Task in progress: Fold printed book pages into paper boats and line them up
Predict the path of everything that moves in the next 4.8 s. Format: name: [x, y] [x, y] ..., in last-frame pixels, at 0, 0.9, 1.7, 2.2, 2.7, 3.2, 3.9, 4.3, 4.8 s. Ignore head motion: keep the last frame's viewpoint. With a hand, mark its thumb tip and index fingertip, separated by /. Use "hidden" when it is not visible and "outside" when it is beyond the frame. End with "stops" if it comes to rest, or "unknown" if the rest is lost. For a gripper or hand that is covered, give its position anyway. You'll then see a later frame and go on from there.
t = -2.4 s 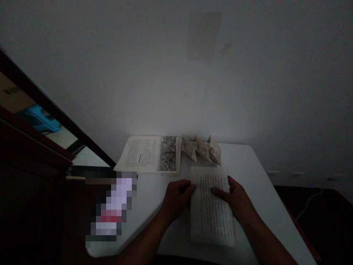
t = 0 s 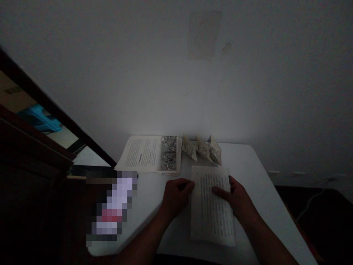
printed book page: [212, 203] [213, 204] [209, 204] [208, 204] stops
left hand: [194, 183]/[195, 190] [194, 183]/[194, 189] [190, 182]/[192, 187] [190, 182]/[190, 187] stops
right hand: [213, 187]/[215, 178] [213, 187]/[215, 178] [211, 187]/[222, 174] [207, 191]/[214, 190] [205, 190]/[212, 192] [204, 190]/[211, 192] [207, 192]/[209, 188] [206, 194]/[207, 190] [205, 194]/[207, 193]

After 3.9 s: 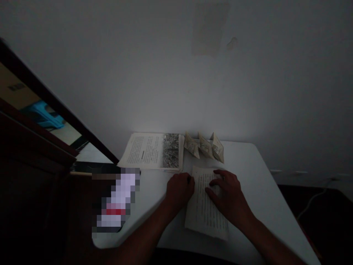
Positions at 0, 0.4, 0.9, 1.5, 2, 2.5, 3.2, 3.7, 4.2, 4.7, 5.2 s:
left hand: [192, 178]/[191, 183] [192, 178]/[191, 182] [193, 179]/[190, 183] [191, 182]/[188, 180] [192, 193]/[199, 186] stops
right hand: [210, 189]/[211, 185] [209, 191]/[210, 187] [208, 192]/[209, 190] [207, 191]/[209, 190] [207, 192]/[209, 190] [207, 191]/[208, 191] [210, 191]/[212, 193] [223, 195]/[226, 199] [232, 198]/[236, 202] [226, 198]/[224, 198] [226, 205]/[224, 197]

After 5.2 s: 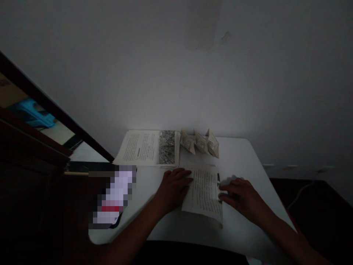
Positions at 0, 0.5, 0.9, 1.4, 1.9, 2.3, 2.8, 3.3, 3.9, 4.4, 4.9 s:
printed book page: [203, 193] [203, 194] [203, 195] [202, 195] [203, 196] [203, 196] [203, 196] [202, 197] [202, 197] [202, 195] [207, 203]
left hand: [187, 188]/[194, 181] [187, 188]/[194, 181] [187, 188]/[194, 181] [212, 210]/[216, 202] [218, 212]/[222, 206] [217, 212]/[223, 205] [217, 212]/[223, 205] [216, 213]/[224, 205] [216, 212]/[223, 204] [213, 199]/[216, 193] [211, 195]/[208, 188]
right hand: [220, 198]/[219, 191] [224, 213]/[220, 190] [227, 225]/[221, 190] [227, 220]/[220, 197] [226, 208]/[219, 192] [227, 198]/[220, 185] [227, 198]/[219, 186] [225, 192]/[218, 178] [223, 179]/[218, 167] [223, 182]/[219, 174] [220, 185]/[218, 178]

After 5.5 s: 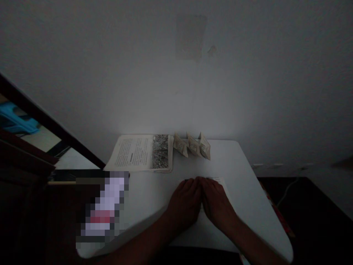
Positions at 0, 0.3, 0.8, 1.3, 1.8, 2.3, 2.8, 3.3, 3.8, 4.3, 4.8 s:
left hand: [200, 199]/[205, 185] [199, 200]/[204, 185] [198, 201]/[199, 186] [199, 201]/[194, 182] [195, 188]/[198, 181] [199, 200]/[200, 187] [197, 230]/[199, 191] [202, 207]/[203, 197] [187, 205]/[190, 196] [193, 228]/[197, 208] [194, 231]/[198, 207]
right hand: [204, 195]/[198, 182] [205, 194]/[199, 180] [205, 195]/[204, 178] [213, 194]/[220, 176] [213, 185]/[207, 181] [212, 191]/[206, 183] [219, 224]/[210, 186] [209, 208]/[203, 195] [222, 207]/[217, 194] [223, 219]/[217, 200] [226, 226]/[218, 201]

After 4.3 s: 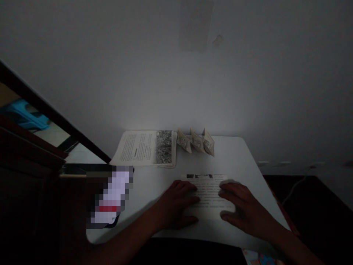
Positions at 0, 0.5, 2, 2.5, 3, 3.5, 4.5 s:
left hand: [196, 222]/[201, 202] [197, 224]/[201, 201] [180, 179]/[189, 178] [181, 174]/[182, 178] [182, 175]/[182, 179] [181, 174]/[180, 183] [200, 198]/[203, 191]
right hand: [226, 214]/[220, 195] [230, 221]/[222, 196] [223, 189]/[222, 191] [222, 177]/[221, 182] [223, 177]/[226, 188] [223, 175]/[224, 183] [212, 184]/[210, 179]

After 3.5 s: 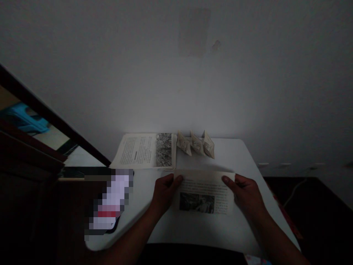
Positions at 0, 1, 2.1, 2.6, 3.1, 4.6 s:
printed book page: [204, 194] [202, 201] [203, 197] [202, 193] [212, 183] [207, 190]
left hand: [182, 177]/[181, 186] [201, 202]/[204, 194] [206, 223]/[202, 211] [204, 215]/[200, 215] [192, 183]/[193, 189] [190, 180]/[191, 181]
right hand: [224, 178]/[225, 187] [213, 187]/[210, 182] [210, 190]/[206, 185] [212, 186]/[209, 184] [236, 175]/[229, 173] [220, 182]/[215, 178]

